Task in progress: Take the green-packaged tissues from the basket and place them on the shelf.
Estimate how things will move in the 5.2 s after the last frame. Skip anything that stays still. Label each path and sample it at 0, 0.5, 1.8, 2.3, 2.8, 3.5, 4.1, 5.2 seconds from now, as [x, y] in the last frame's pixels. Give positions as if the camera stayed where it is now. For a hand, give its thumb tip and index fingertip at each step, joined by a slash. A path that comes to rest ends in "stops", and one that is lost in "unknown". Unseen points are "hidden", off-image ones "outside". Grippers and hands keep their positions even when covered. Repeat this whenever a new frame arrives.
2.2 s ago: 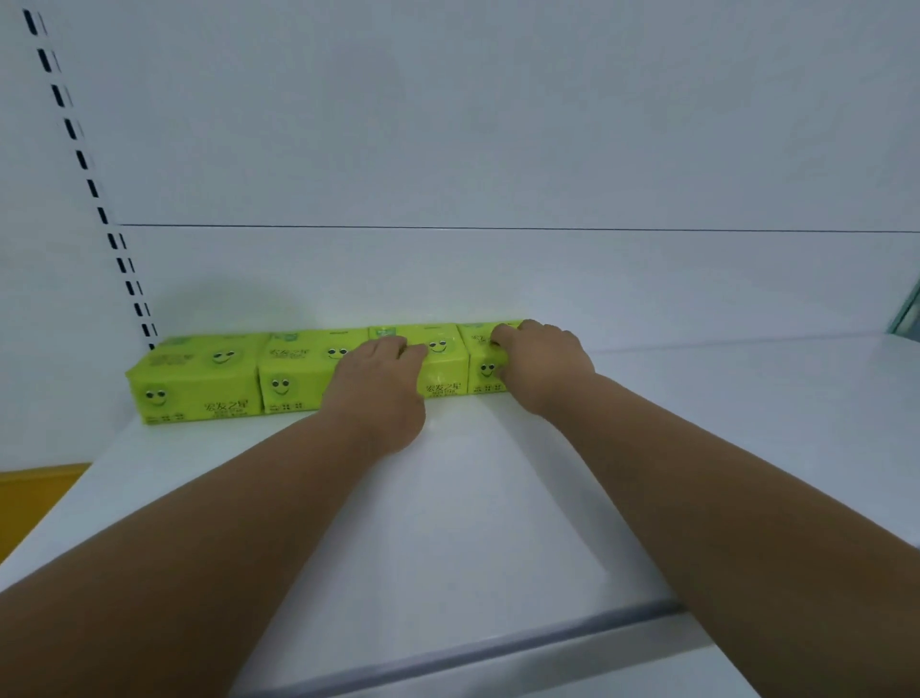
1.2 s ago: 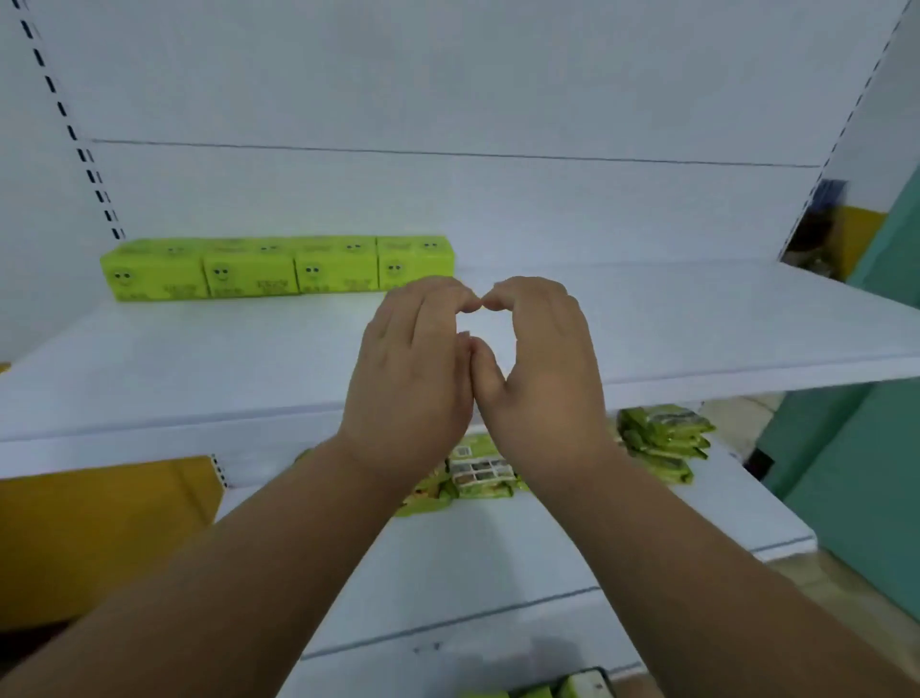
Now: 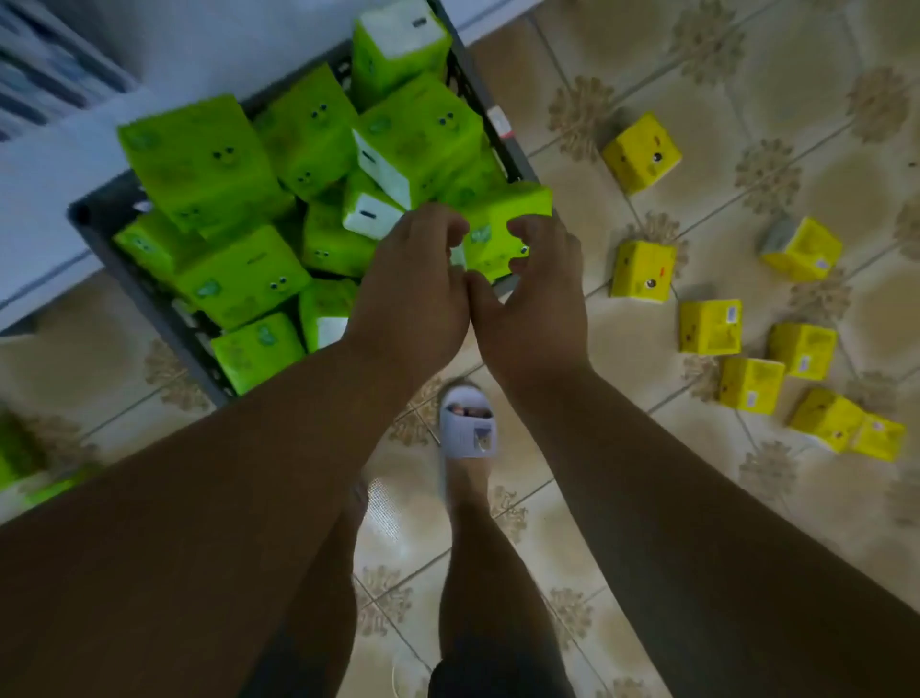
left hand: [448, 276]/[455, 235] [471, 253]/[458, 219] unknown
right hand: [471, 280]/[508, 228] [504, 237]/[541, 201] unknown

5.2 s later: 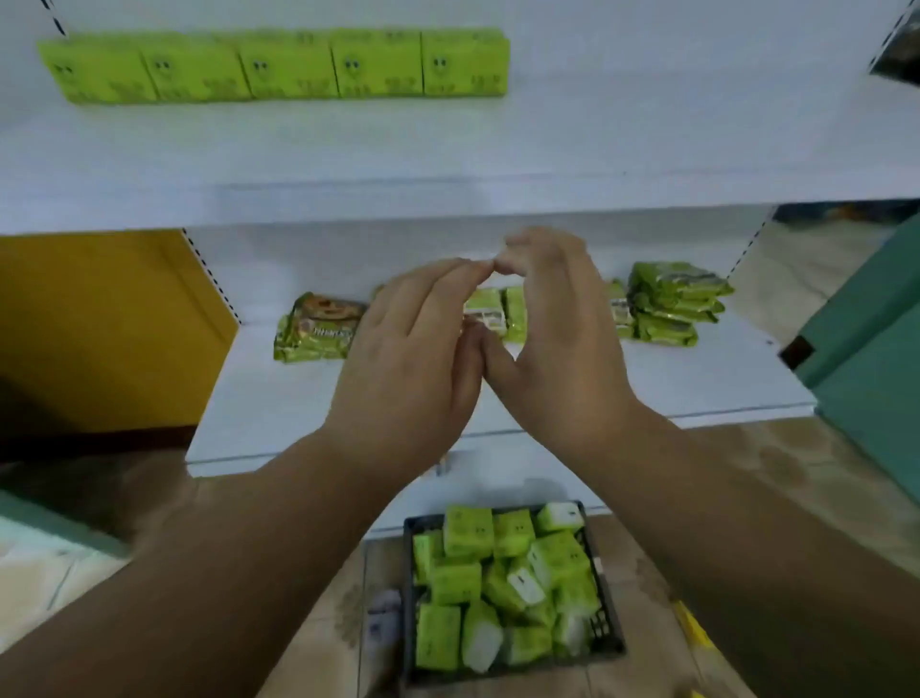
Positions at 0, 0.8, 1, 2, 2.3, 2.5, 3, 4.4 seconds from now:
green tissue pack: [456, 580] [456, 580] [456, 580] [458, 498] [367, 464] [229, 380] outside [26, 55]
left hand: [466, 329]/[479, 270] [472, 610]/[483, 584] [464, 609]/[468, 584] [420, 491]/[420, 475] [313, 459]/[317, 423] [168, 376]/[189, 355] outside [48, 97]/[33, 57]
right hand: [485, 320]/[499, 262] [481, 615]/[489, 589] [465, 613]/[477, 589] [488, 500]/[503, 478] [420, 455]/[440, 417] [302, 372]/[336, 323] outside [71, 86]/[92, 50]

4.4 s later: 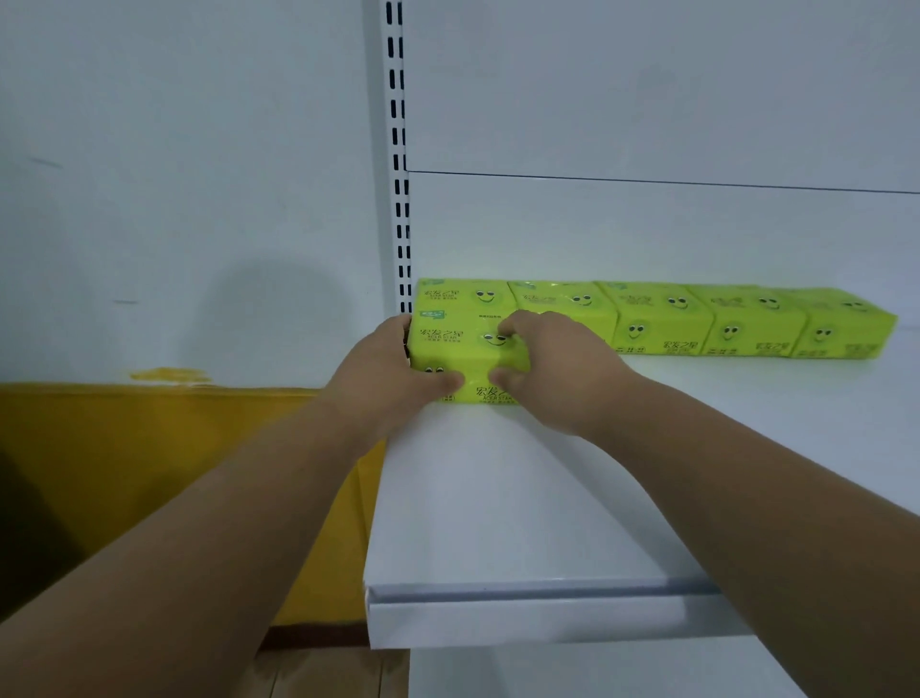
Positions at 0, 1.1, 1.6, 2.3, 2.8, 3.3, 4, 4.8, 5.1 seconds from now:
green tissue pack: outside outside outside outside outside outside [855, 560] [568, 353] [572, 357]
left hand: [461, 381]/[445, 335] outside outside outside outside outside [865, 644]/[797, 546] [553, 375]/[515, 330] [556, 370]/[523, 312]
right hand: [489, 370]/[499, 327] outside outside outside outside outside outside [606, 367]/[605, 342] [600, 369]/[606, 323]

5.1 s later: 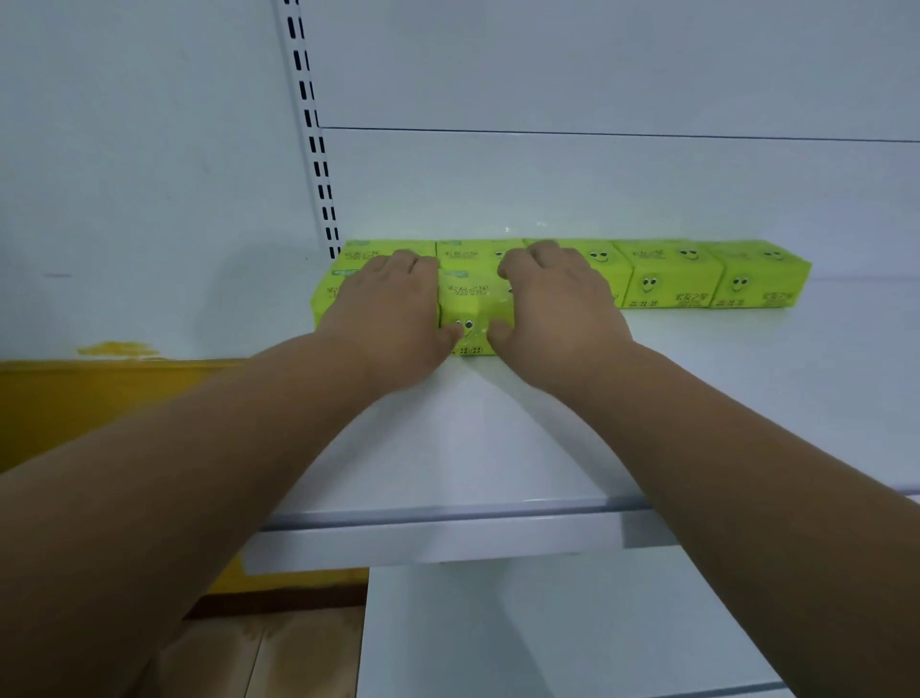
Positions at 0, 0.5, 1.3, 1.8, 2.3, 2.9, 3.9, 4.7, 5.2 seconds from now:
green tissue pack: hidden hidden hidden outside outside outside outside [670, 348] [617, 303]
left hand: [460, 322]/[432, 267] [713, 477]/[731, 365] outside outside outside outside outside [617, 360]/[559, 322] [589, 324]/[558, 272]
right hand: [499, 318]/[508, 274] [749, 476]/[742, 399] outside outside outside outside outside [667, 350]/[678, 298] [645, 319]/[632, 284]

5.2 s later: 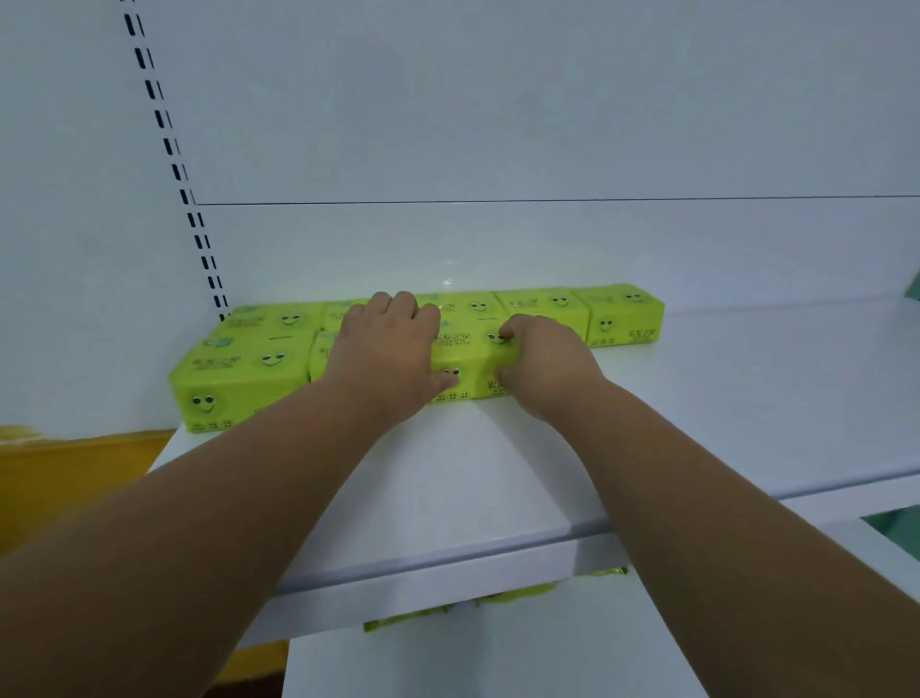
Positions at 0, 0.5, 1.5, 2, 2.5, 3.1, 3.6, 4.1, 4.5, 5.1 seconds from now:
green tissue pack: outside outside outside outside outside outside outside [688, 414] [595, 370] [588, 348]
left hand: [461, 374]/[430, 327] [514, 335]/[519, 311] outside outside outside outside outside [698, 445]/[637, 378] [572, 379]/[560, 339] [567, 351]/[555, 313]
right hand: [514, 365]/[502, 333] [539, 355]/[535, 305] outside outside outside outside outside [694, 441]/[704, 406] [605, 389]/[626, 343] [593, 367]/[602, 319]

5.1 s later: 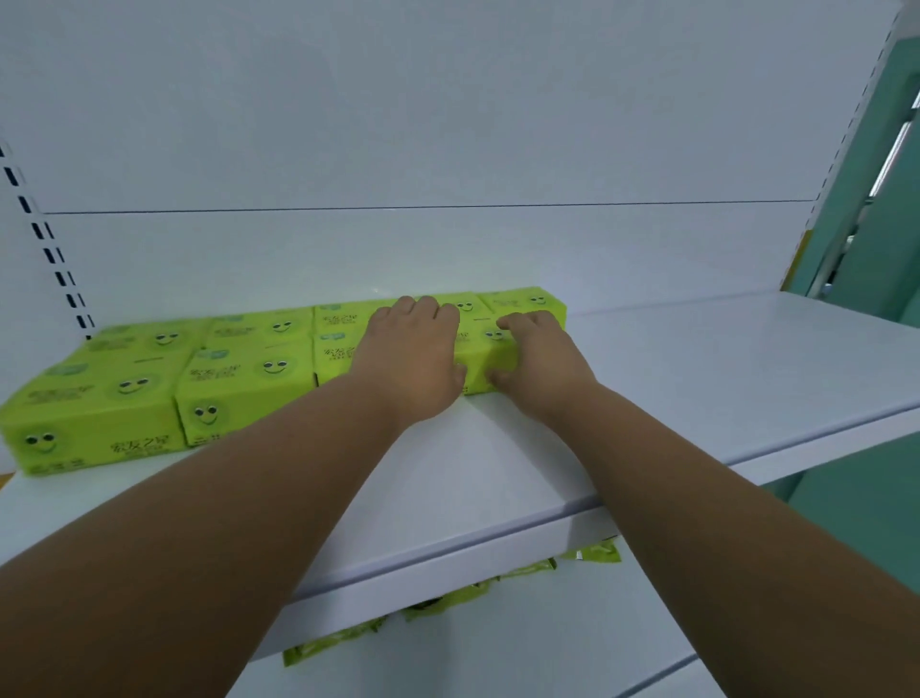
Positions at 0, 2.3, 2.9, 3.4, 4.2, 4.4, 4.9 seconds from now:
green tissue pack: hidden outside outside [840, 491] [570, 357] [579, 354] [547, 341]
left hand: [463, 357]/[451, 320] outside outside/[834, 637] [868, 501]/[775, 444] [501, 370]/[499, 324] [474, 361]/[491, 328] [475, 361]/[492, 332]
right hand: [492, 371]/[500, 323] outside outside outside [608, 372]/[593, 336] [595, 387]/[602, 345] [531, 352]/[555, 335]

